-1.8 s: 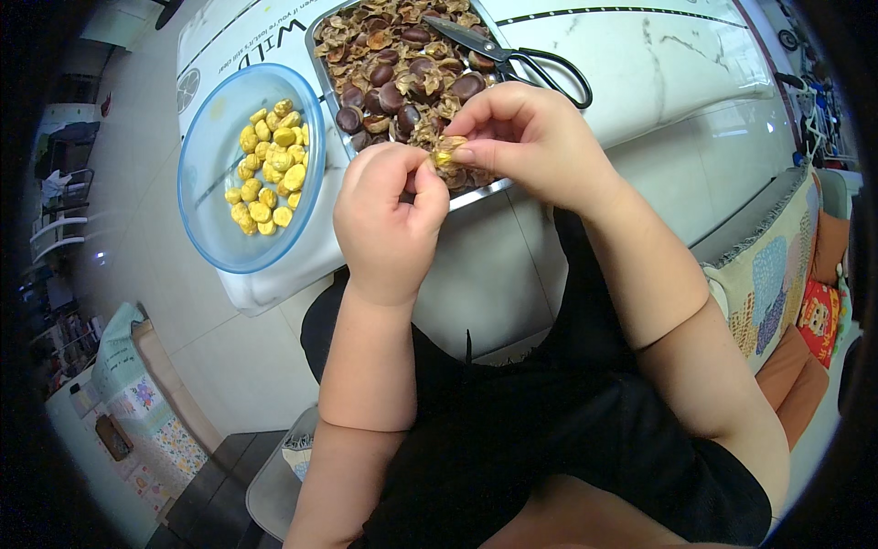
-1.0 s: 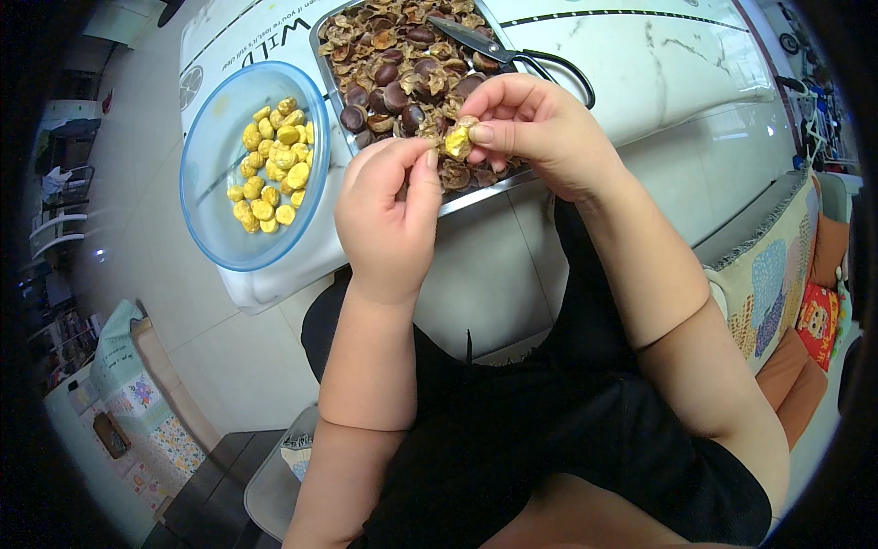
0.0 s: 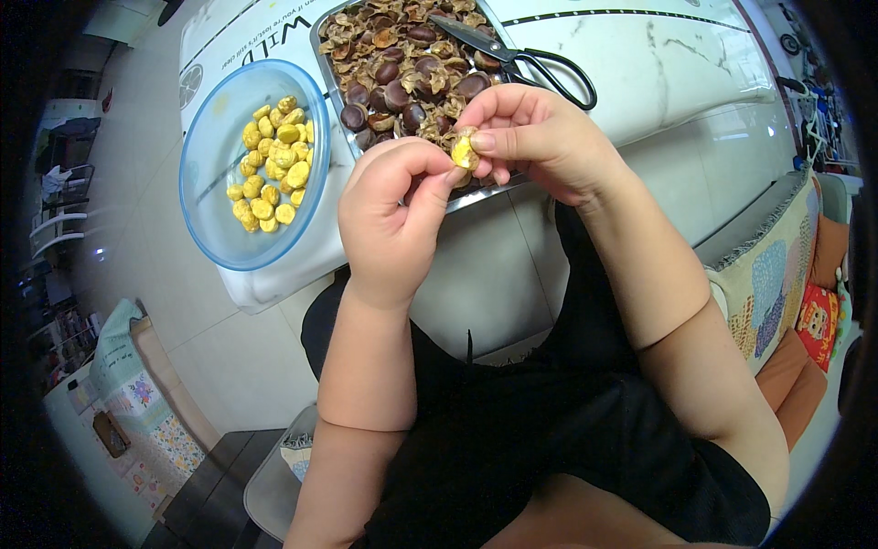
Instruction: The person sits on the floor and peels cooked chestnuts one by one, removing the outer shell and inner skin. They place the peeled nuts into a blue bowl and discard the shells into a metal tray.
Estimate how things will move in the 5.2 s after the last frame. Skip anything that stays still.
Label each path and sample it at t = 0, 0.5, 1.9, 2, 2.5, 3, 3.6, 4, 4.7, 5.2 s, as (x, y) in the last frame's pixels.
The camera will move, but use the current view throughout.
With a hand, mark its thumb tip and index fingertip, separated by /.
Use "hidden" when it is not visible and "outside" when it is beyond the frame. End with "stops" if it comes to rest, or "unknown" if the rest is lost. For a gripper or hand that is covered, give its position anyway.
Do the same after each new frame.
partly peeled yellow chestnut: (465, 151) (466, 143) (441, 144) (444, 145) (450, 154) (450, 154) (445, 152) (444, 152) (442, 157) (453, 167)
left hand: (449, 174)/(442, 167) (456, 173)/(450, 167) (430, 153)/(430, 132) (432, 155)/(434, 135) (437, 163)/(442, 142) (439, 163)/(442, 141) (447, 163)/(433, 126) (450, 166)/(428, 130) (452, 165)/(439, 137) (458, 175)/(446, 140)
right hand: (476, 137)/(461, 129) (478, 128)/(464, 122) (469, 143)/(469, 135) (470, 145)/(473, 138) (477, 151)/(479, 146) (473, 150)/(476, 144) (471, 149)/(475, 141) (471, 146)/(472, 139) (470, 152)/(468, 141) (475, 162)/(475, 150)

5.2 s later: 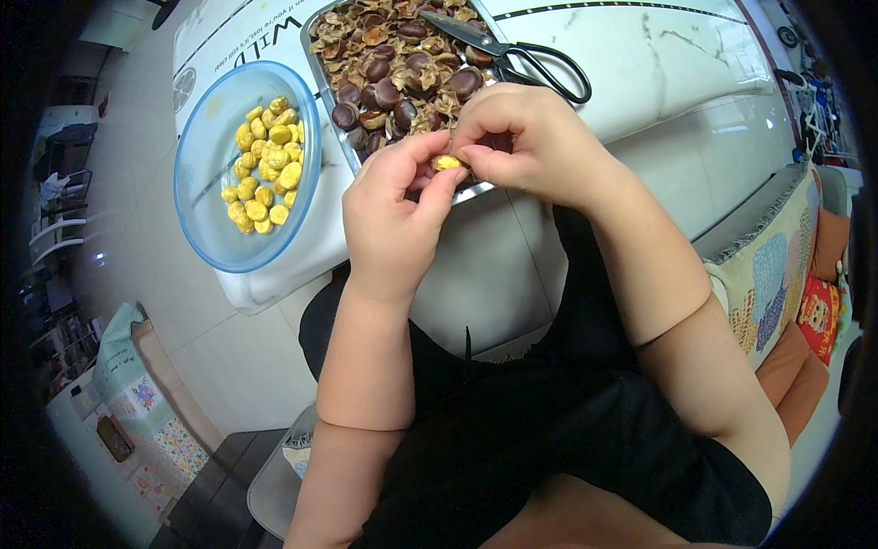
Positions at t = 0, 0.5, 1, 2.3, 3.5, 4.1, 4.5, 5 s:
partly peeled yellow chestnut: (446, 163) (441, 163) (442, 159) (437, 150) (438, 159) (446, 154) (440, 150) (435, 136)
left hand: (451, 171)/(438, 137) (449, 172)/(438, 134) (446, 169)/(435, 128) (443, 164)/(430, 114) (441, 168)/(428, 117) (443, 171)/(429, 116) (438, 167)/(422, 113) (436, 156)/(427, 125)
right hand: (468, 158)/(468, 146) (469, 161)/(469, 150) (467, 153)/(469, 143) (466, 145)/(461, 132) (460, 160)/(460, 143) (474, 129)/(475, 120) (466, 117)/(462, 105) (456, 131)/(449, 129)

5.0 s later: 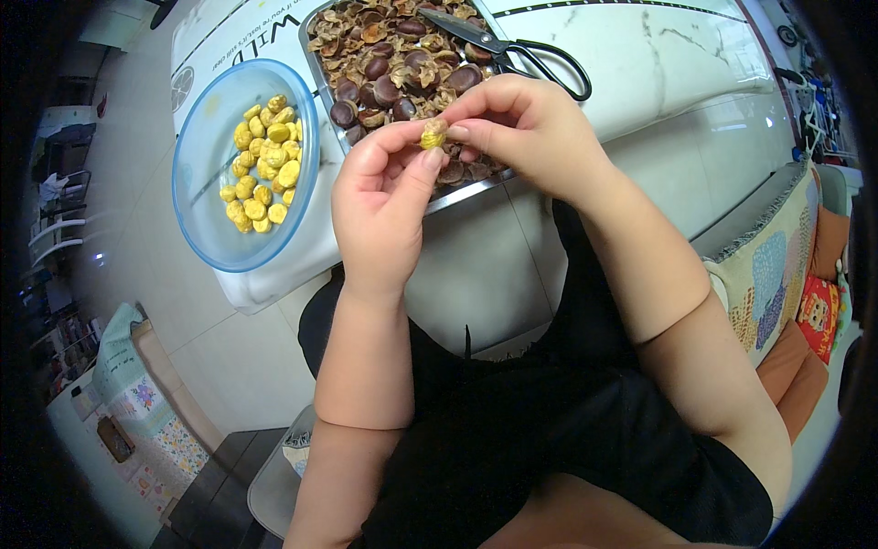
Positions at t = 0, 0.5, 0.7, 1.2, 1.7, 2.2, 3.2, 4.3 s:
left hand: (435, 154)/(425, 123) (444, 158)/(430, 120) (444, 161)/(431, 126) (447, 165)/(437, 129) (444, 161)/(429, 126) (446, 167)/(436, 137) stops
right hand: (454, 129)/(447, 127) (457, 132)/(457, 122) (456, 135)/(457, 126) (454, 138)/(455, 132) (457, 138)/(455, 130) (458, 145)/(461, 135) (457, 141)/(458, 132) (465, 142)/(469, 132)

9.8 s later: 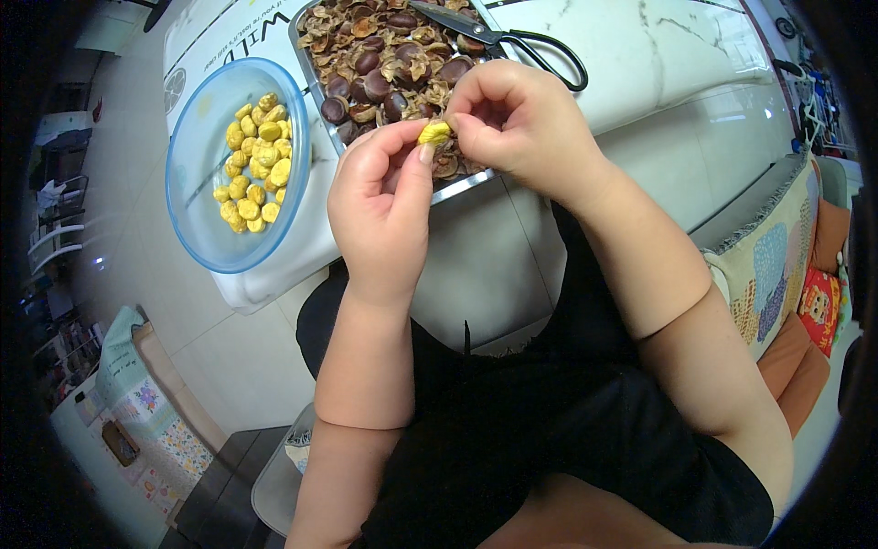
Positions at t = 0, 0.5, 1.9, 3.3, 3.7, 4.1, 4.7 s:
partly peeled yellow chestnut: (435, 133) (427, 130) (439, 135) (423, 129) (423, 131) (418, 131) (394, 128)
left hand: (420, 148)/(417, 122) (412, 143)/(413, 117) (420, 146)/(424, 124) (407, 138)/(411, 118) (409, 139)/(413, 119) (405, 139)/(402, 121) (382, 135)/(375, 108)
right hand: (456, 124)/(460, 120) (456, 116)/(452, 111) (465, 127)/(468, 125) (451, 132)/(457, 122) (451, 137)/(458, 125) (447, 145)/(454, 131) (454, 132)/(461, 122)

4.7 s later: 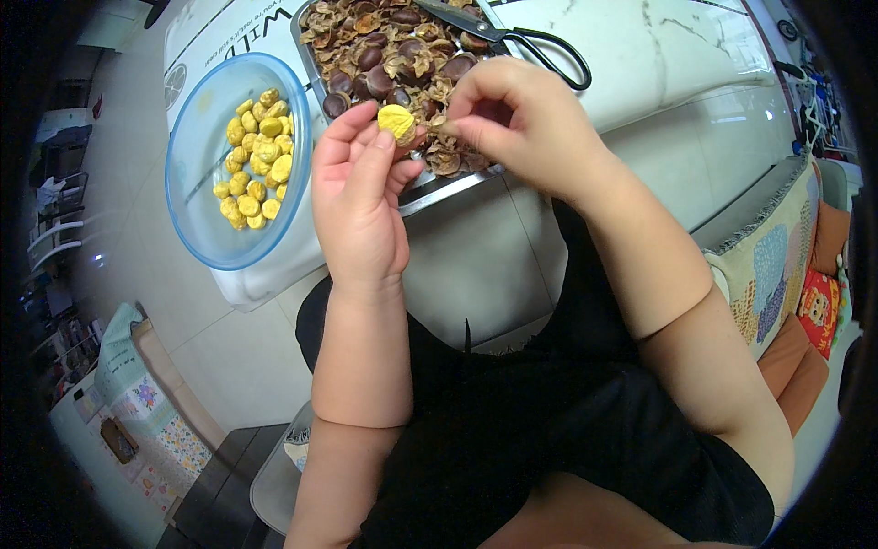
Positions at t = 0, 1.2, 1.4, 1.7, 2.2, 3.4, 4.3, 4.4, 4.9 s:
partly peeled yellow chestnut: (397, 124) (420, 130) (409, 127) (393, 123) (417, 127) (412, 130) (420, 130) (420, 131) (400, 124)
left hand: (384, 130)/(378, 104) (409, 137)/(402, 105) (403, 138)/(391, 110) (388, 132)/(377, 103) (409, 136)/(402, 102) (404, 138)/(401, 105) (416, 140)/(406, 107) (415, 140)/(405, 107) (392, 133)/(384, 107)
right hand: (458, 128)/(465, 119) (449, 139)/(453, 134) (449, 153)/(453, 145) (452, 133)/(461, 124) (450, 124)/(450, 113) (449, 148)/(458, 142) (448, 130)/(455, 122) (449, 133)/(456, 124) (440, 154)/(447, 142)

